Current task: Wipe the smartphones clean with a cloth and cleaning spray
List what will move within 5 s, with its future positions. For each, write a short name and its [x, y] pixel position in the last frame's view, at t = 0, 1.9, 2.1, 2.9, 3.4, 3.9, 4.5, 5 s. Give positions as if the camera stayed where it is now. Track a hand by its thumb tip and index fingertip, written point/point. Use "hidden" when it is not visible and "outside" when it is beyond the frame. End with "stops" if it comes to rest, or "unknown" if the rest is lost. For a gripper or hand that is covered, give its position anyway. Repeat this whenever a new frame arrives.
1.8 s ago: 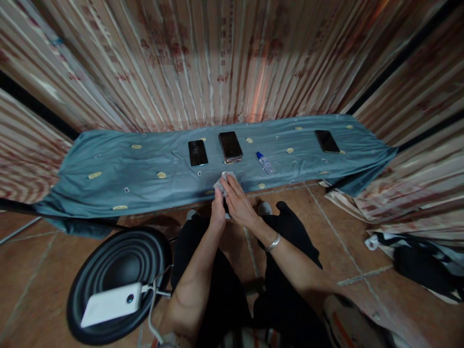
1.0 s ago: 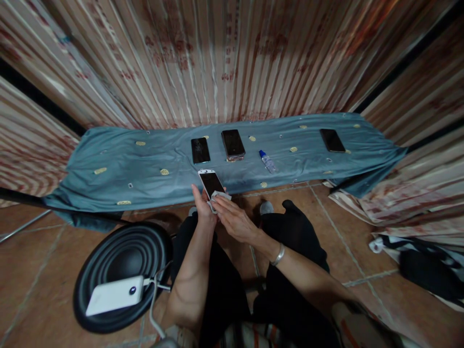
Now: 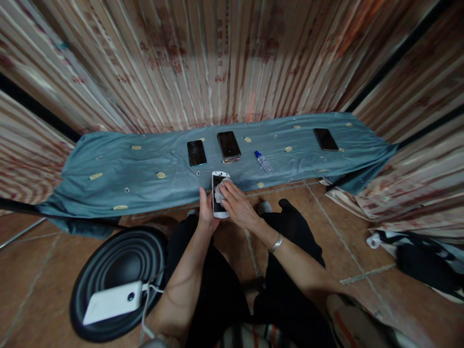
white smartphone: [220, 194] hidden [224, 199] [215, 192] [207, 190] [207, 193] [210, 194] [206, 194]
small grey-white wiping cloth: [221, 190] [228, 183] [229, 183] [220, 196] [216, 204] [213, 206] stops
right hand: [222, 203]/[217, 187] [232, 186]/[227, 174] [232, 186]/[228, 175] [224, 200]/[219, 190] [223, 211]/[216, 198] [220, 209]/[213, 199] [214, 212]/[208, 203] [218, 210]/[211, 201]

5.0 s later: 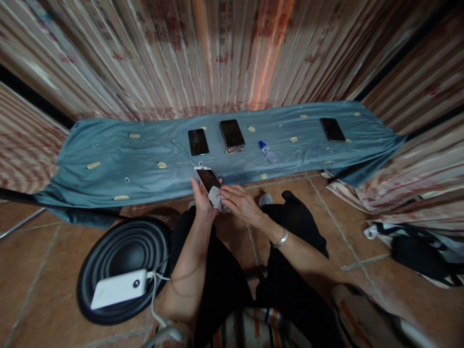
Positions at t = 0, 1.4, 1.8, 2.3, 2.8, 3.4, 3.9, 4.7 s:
white smartphone: [209, 185] [232, 196] [230, 195] [223, 194] [223, 193] [214, 188] [206, 181] [210, 184]
small grey-white wiping cloth: [215, 197] [224, 175] [226, 175] [216, 180] [216, 172] [207, 169] [198, 188] [209, 169]
left hand: [190, 176]/[214, 177] [219, 182]/[233, 176] [214, 184]/[231, 179] [207, 185]/[221, 179] [210, 184]/[222, 178] [207, 181]/[216, 176] [187, 185]/[209, 180] [193, 178]/[212, 175]
right hand: [221, 201]/[215, 191] [230, 185]/[223, 172] [231, 183]/[226, 169] [223, 195]/[215, 177] [221, 183]/[214, 170] [212, 182]/[204, 165] [209, 198]/[195, 188] [215, 177]/[210, 166]

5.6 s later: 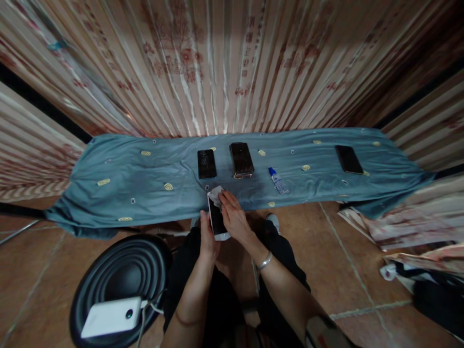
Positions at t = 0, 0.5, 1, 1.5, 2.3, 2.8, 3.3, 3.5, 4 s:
small grey-white wiping cloth: [216, 196] [209, 210] [213, 198] [218, 198] [224, 194] [223, 210] [228, 229] [236, 216] [214, 228]
left hand: [203, 208]/[219, 205] [199, 209]/[213, 206] [214, 210]/[222, 204] [219, 211]/[223, 212] [213, 208]/[220, 206] [205, 208]/[215, 206] [202, 207]/[215, 203] [202, 206]/[215, 202] [202, 212]/[218, 204]
right hand: [223, 206]/[217, 194] [217, 221]/[206, 210] [221, 206]/[209, 196] [226, 199]/[217, 189] [227, 196]/[221, 192] [224, 210]/[218, 209] [226, 222]/[224, 229] [238, 215]/[230, 215] [224, 240]/[211, 228]

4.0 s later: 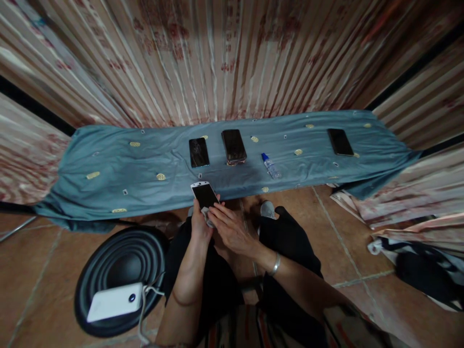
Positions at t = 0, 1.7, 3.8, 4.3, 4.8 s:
white smartphone: [207, 202] [218, 205] [227, 211] [222, 206] [219, 205]
small grey-white wiping cloth: [208, 215] [209, 203] [224, 188] [224, 188] [219, 194]
left hand: [196, 200]/[211, 192] [204, 201]/[215, 197] [217, 200]/[229, 202] [213, 201]/[223, 197] [210, 200]/[219, 195]
right hand: [218, 225]/[205, 214] [218, 217]/[208, 202] [232, 192]/[223, 183] [229, 195]/[225, 182] [224, 203]/[216, 190]

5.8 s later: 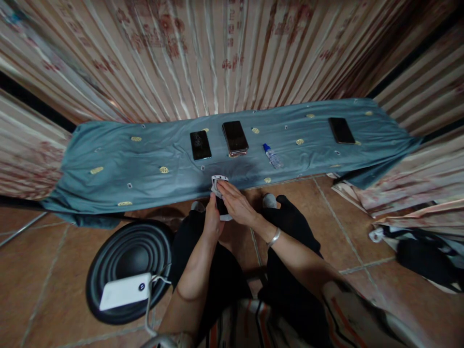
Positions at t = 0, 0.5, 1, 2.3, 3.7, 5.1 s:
white smartphone: [223, 199] [225, 200] [226, 200] [209, 193] [218, 183] [230, 183]
small grey-white wiping cloth: [217, 188] [216, 187] [217, 186] [206, 181] [221, 182] [228, 179]
right hand: [225, 198]/[214, 184] [225, 198]/[213, 183] [226, 195]/[213, 181] [214, 188]/[203, 176] [229, 186]/[219, 175] [234, 187]/[224, 175]

